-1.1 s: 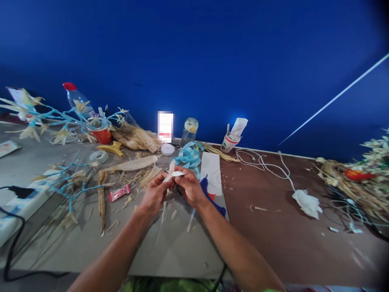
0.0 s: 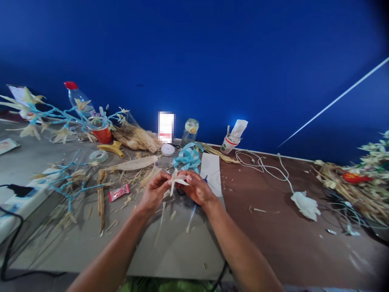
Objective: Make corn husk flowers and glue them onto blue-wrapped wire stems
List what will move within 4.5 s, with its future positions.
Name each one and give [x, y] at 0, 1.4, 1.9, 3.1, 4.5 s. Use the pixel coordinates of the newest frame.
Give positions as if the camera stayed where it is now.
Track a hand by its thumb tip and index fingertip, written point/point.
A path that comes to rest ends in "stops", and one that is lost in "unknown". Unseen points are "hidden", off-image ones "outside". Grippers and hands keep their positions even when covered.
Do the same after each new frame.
pale corn husk flower: [174, 180] [177, 183] [178, 183] [167, 174] [173, 176]
right hand: [188, 177]/[181, 179] [187, 174]/[182, 178] [181, 176]/[183, 178] [173, 180]/[174, 174] [172, 181]/[176, 179]

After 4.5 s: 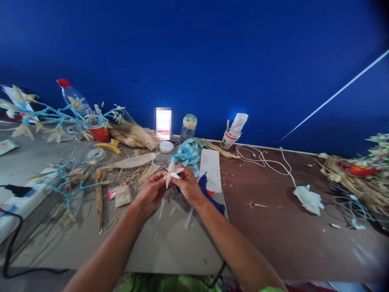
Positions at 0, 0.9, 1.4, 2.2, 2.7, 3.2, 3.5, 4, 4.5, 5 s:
pale corn husk flower: [170, 174] [174, 172] [174, 172] [164, 169] [157, 164] [153, 162] [154, 162] [149, 162] [160, 169] [164, 180]
left hand: [169, 177]/[169, 179] [172, 177]/[169, 171] [171, 178]/[169, 171] [166, 174]/[165, 174] [159, 173]/[156, 173] [155, 171]/[152, 171] [156, 171]/[153, 171] [152, 170]/[149, 171] [161, 175]/[160, 174] [164, 183]/[168, 186]
right hand: [168, 178]/[173, 176] [171, 175]/[175, 175] [170, 177]/[175, 176] [174, 174]/[176, 170] [194, 161]/[194, 162] [198, 156]/[200, 166] [194, 167]/[192, 170] [178, 180]/[173, 179] [174, 181]/[170, 181] [169, 168]/[164, 168]

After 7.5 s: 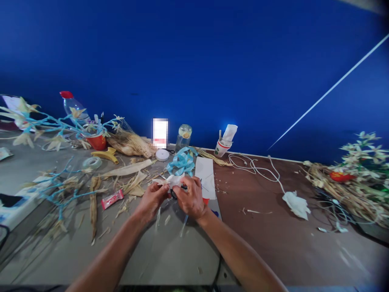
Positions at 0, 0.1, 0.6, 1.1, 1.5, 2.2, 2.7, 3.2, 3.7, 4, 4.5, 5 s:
pale corn husk flower: [164, 183] [165, 183] [164, 185] [162, 186] [164, 187] [164, 186] [164, 187] [166, 188] [166, 189] [163, 186] [161, 188] [164, 192]
squarish corn husk piece: [175, 180] [175, 181] [173, 178] [171, 175] [172, 174] [172, 174] [175, 176] [175, 176] [173, 175] [170, 174] [168, 173] [175, 178]
left hand: [170, 186]/[170, 188] [171, 187]/[171, 189] [171, 186]/[167, 186] [163, 188]/[164, 184] [167, 189]/[166, 184] [171, 186]/[167, 185] [171, 188]/[168, 187] [169, 190]/[170, 189] [166, 190]/[170, 188] [159, 188]/[163, 183] [160, 188]/[164, 184] [170, 189]/[169, 187]
right hand: [177, 190]/[173, 187] [177, 191]/[172, 189] [182, 184]/[184, 175] [177, 185]/[175, 189] [171, 186]/[171, 185] [170, 189]/[173, 193] [180, 181]/[178, 181] [175, 182]/[177, 188] [175, 182]/[178, 188] [179, 181]/[177, 191] [166, 193]/[168, 199] [182, 177]/[182, 175]

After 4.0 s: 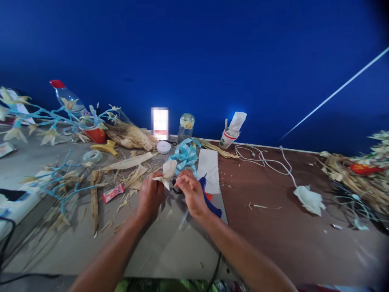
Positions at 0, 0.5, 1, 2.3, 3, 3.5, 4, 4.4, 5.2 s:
pale corn husk flower: [163, 180] [161, 183] [164, 187] [161, 183] [159, 180] [151, 176] [146, 177] [150, 178] [147, 174]
squarish corn husk piece: [170, 169] [167, 168] [174, 173] [177, 173] [185, 169] [181, 179] [166, 167] [159, 163] [159, 163]
narrow corn husk strip: hidden hidden hidden hidden [172, 171] [163, 167] [159, 167] stops
left hand: [159, 183]/[163, 177] [160, 183]/[164, 178] [171, 183]/[169, 182] [173, 183]/[170, 187] [172, 179]/[168, 184] [162, 172]/[160, 180] [157, 173]/[158, 175] [161, 174]/[160, 178] [157, 172]/[164, 177]
right hand: [178, 177]/[177, 187] [166, 188]/[168, 194] [182, 171]/[183, 169] [175, 179]/[171, 182] [184, 170]/[189, 162] [184, 180]/[185, 175] [169, 163]/[169, 164] [173, 171]/[176, 171] [177, 181]/[179, 175]

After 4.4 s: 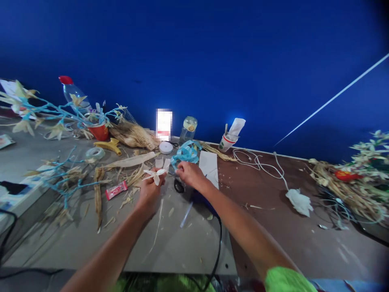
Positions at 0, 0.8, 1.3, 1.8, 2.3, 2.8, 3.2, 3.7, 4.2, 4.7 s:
pale corn husk flower: [155, 175] [153, 172] [156, 172] [164, 178] [162, 173] [154, 170] [151, 168] [166, 173] [167, 176] [153, 170]
black-handled scissors: [178, 182] [177, 179] [173, 180] [192, 165] [196, 165] [184, 171] [188, 170] [187, 167] [192, 166] [181, 175]
narrow corn husk strip: [167, 165] [164, 166] [168, 167] [176, 178] [177, 171] [172, 175] [166, 174] [177, 186] [177, 175] [166, 167]
left hand: [166, 172]/[164, 176] [163, 170]/[168, 175] [168, 170]/[172, 176] [175, 179]/[171, 184] [174, 175]/[173, 177] [168, 171]/[165, 174] [166, 171]/[163, 171] [180, 179]/[176, 168] [180, 182]/[177, 187] [164, 170]/[164, 172]
right hand: [176, 170]/[178, 171] [180, 180]/[181, 175] [169, 186]/[170, 181] [183, 170]/[186, 163] [187, 167]/[191, 162] [174, 178]/[179, 169] [177, 178]/[181, 167] [177, 175]/[181, 166] [183, 170]/[187, 163] [173, 180]/[176, 174]

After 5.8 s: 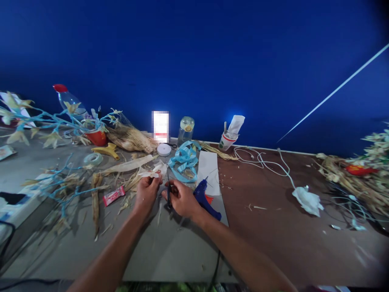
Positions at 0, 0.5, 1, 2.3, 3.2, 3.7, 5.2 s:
pale corn husk flower: [150, 174] [151, 174] [151, 174] [151, 174] [160, 177] [161, 178] [137, 171]
black-handled scissors: [168, 187] [167, 187] [167, 187] hidden [187, 167] [192, 167] [169, 187]
narrow corn husk strip: [163, 170] [163, 171] [163, 171] [162, 170] [168, 175] [175, 177] [146, 162]
left hand: [162, 175]/[161, 178] [163, 175]/[163, 181] [163, 175]/[162, 182] [161, 173]/[161, 183] [172, 180]/[170, 183] [172, 179]/[170, 179] [150, 169]/[149, 173]

